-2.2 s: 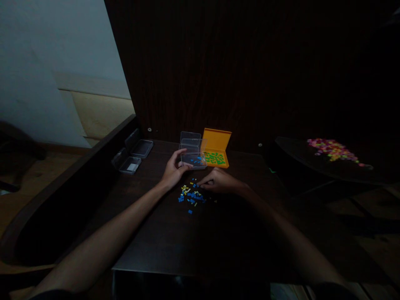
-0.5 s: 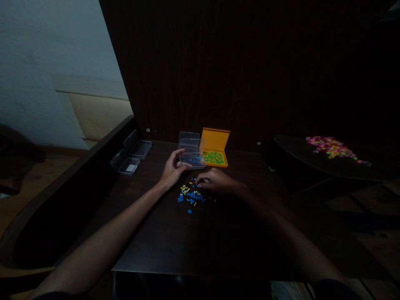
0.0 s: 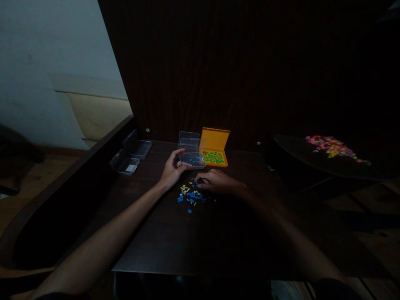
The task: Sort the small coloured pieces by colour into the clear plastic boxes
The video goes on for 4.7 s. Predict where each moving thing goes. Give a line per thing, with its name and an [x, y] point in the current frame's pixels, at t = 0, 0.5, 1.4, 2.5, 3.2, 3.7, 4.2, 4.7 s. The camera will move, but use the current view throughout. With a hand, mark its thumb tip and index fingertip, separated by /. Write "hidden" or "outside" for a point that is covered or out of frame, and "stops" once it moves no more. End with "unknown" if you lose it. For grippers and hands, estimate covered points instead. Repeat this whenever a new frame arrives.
clear plastic box with blue pieces: [192, 157] [193, 157] [192, 158] [210, 172] [187, 153] [188, 155] [189, 157] [191, 158]
left hand: [189, 167]/[185, 151] [189, 166]/[185, 151] [190, 167]/[186, 151] [212, 187]/[208, 163] [189, 163]/[181, 147] [190, 165]/[184, 150] stops
right hand: [200, 187]/[195, 184] [200, 188]/[195, 186] [199, 188]/[198, 184] [205, 180]/[204, 175] [194, 181]/[191, 178] [197, 182]/[195, 182] [194, 189]/[194, 184] [195, 187]/[195, 185]

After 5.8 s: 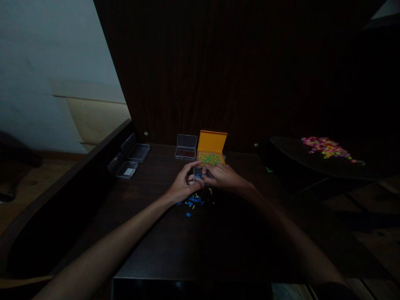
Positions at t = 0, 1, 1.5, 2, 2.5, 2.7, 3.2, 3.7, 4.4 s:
clear plastic box with blue pieces: [204, 172] [198, 166] [194, 165] stops
left hand: [206, 186]/[202, 164] [196, 177]/[193, 158] [193, 173]/[188, 155] [193, 174]/[188, 156] [193, 174]/[188, 156] [193, 174]/[189, 156] [193, 174]/[189, 157] [191, 172]/[185, 157] [190, 172]/[184, 157]
right hand: [201, 179]/[204, 174] [206, 193]/[204, 195] [205, 203]/[202, 199] [208, 205]/[204, 203] [210, 203]/[203, 200] [209, 203]/[202, 201] [208, 205]/[203, 202] [208, 205]/[202, 201] [210, 208]/[206, 208]

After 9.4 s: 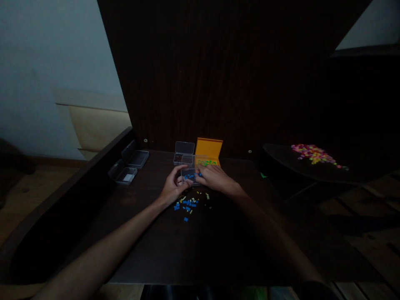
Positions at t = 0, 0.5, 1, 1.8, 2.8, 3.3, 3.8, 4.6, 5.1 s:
left hand: [192, 184]/[187, 167] [192, 183]/[187, 168] [189, 181]/[185, 166] [190, 182]/[187, 166] [185, 178]/[181, 163] [185, 178]/[181, 163] [188, 180]/[184, 165] [191, 183]/[187, 167] [191, 182]/[187, 167]
right hand: [196, 177]/[197, 173] [195, 176]/[195, 171] [199, 171]/[198, 172] [197, 175]/[192, 174] [187, 203]/[186, 203] [189, 200]/[187, 199] [199, 174]/[196, 173] [198, 176]/[193, 174] [203, 174]/[196, 173]

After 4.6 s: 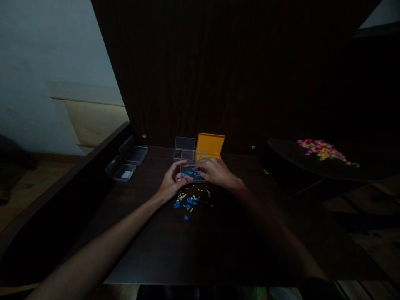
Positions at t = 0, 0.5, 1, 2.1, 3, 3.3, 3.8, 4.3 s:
right hand: [199, 172]/[194, 171] [204, 171]/[196, 169] [198, 173]/[192, 170] [202, 173]/[197, 170] [203, 175]/[201, 177] [203, 177]/[200, 177] [200, 193]/[197, 196] [196, 202]/[194, 201]

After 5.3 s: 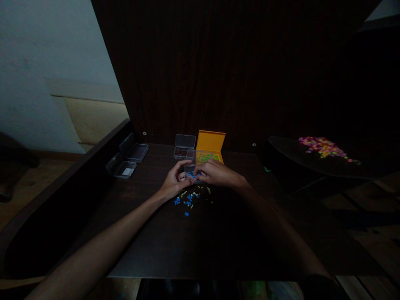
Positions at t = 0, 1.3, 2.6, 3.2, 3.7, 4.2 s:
right hand: [197, 178]/[195, 176] [198, 197]/[198, 195] [199, 182]/[199, 182] [204, 177]/[201, 178] [194, 198]/[189, 196] [191, 198]/[186, 197]

